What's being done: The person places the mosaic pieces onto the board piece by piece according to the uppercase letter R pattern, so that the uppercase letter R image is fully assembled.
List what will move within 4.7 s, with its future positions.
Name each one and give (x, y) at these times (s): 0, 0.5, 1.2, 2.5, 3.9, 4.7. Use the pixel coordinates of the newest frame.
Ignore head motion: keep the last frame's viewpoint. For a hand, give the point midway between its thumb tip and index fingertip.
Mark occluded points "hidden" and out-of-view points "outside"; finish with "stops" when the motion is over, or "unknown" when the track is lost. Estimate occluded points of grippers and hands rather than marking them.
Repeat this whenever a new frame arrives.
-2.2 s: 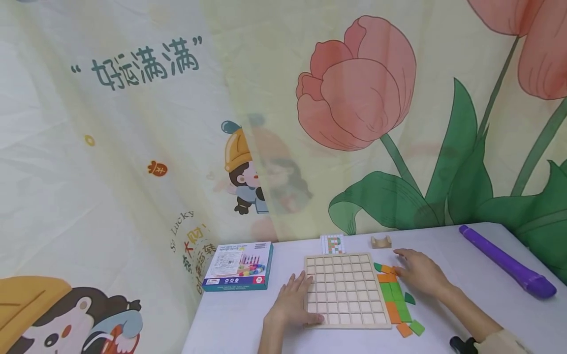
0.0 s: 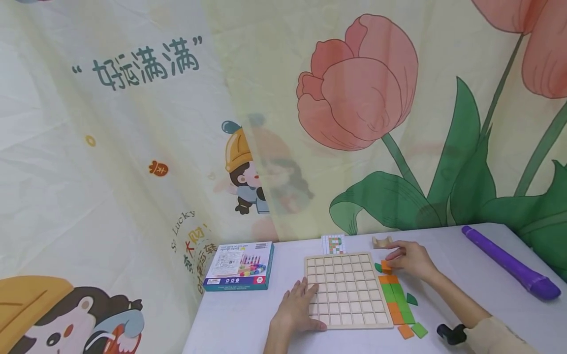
orange square tile: (386, 265) (375, 263) (353, 266) (330, 267) stops
right hand: (388, 257) (374, 254) (352, 258) (329, 260) (352, 263) (380, 267)

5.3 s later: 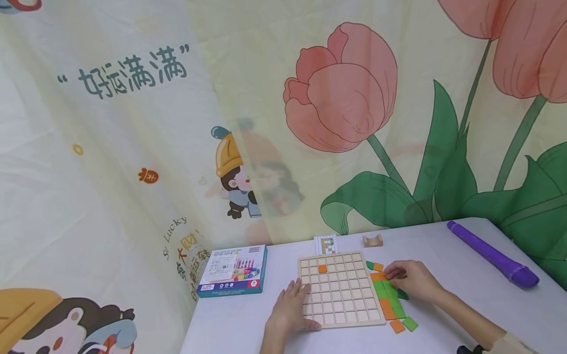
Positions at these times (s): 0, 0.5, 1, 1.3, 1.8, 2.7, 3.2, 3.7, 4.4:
light green square tile: (388, 285) (388, 286) (389, 284) (388, 284) (383, 281) (358, 271) (342, 267) (334, 267) (330, 267)
right hand: (387, 280) (389, 285) (387, 286) (386, 286) (383, 280) (356, 264) (342, 262) (331, 261) (329, 265)

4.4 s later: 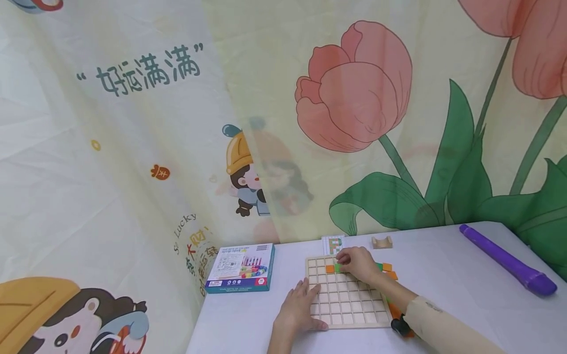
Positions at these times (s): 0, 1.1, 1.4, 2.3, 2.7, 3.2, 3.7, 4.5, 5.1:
orange square tile: (387, 266) (387, 266) (387, 266) (387, 266) (387, 268) (388, 268) (386, 265) (369, 265) (356, 266)
right hand: (337, 265) (355, 257) (364, 256) (386, 261) (386, 265) (387, 265) (386, 261) (369, 259) (354, 261)

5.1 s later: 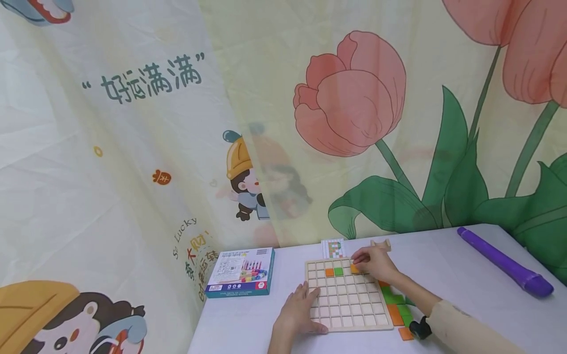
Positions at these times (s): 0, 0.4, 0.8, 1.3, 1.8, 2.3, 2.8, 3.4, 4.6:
dark green quarter-circle tile: (377, 270) (377, 270) (377, 270) (377, 270) (377, 270) (376, 267) (377, 268) (374, 264) (361, 263)
right hand: (353, 263) (346, 265) (347, 266) (349, 267) (364, 258) (375, 268) (376, 268) (374, 260) (361, 257)

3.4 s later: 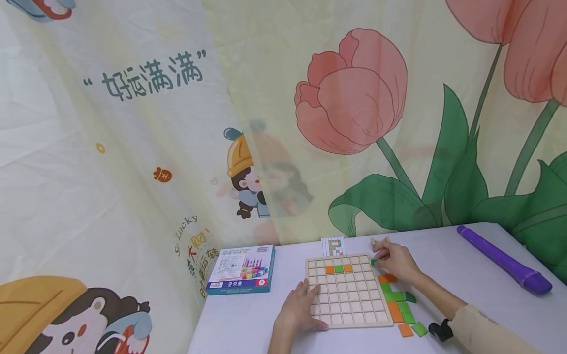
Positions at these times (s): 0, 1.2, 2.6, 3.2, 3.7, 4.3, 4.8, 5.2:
dark green quarter-circle tile: (374, 262) (362, 261) (357, 267) stops
right hand: (374, 258) (361, 255) (358, 261) (370, 261) (380, 268) (387, 289) (388, 293) (398, 298)

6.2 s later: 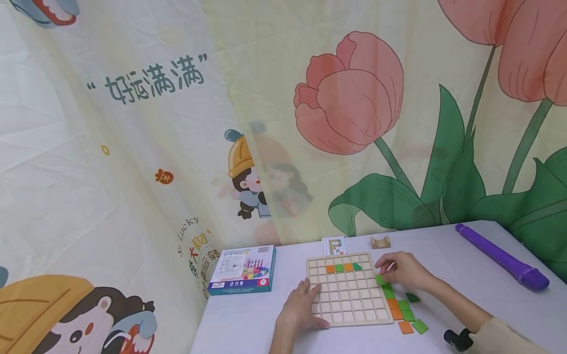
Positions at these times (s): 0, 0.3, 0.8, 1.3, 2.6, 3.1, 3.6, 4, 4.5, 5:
light green square tile: (381, 280) (375, 277) (367, 273) (360, 274) stops
right hand: (378, 275) (371, 271) (363, 267) (357, 269) (372, 275) (395, 285) (409, 298) (406, 299) (406, 298) (400, 284)

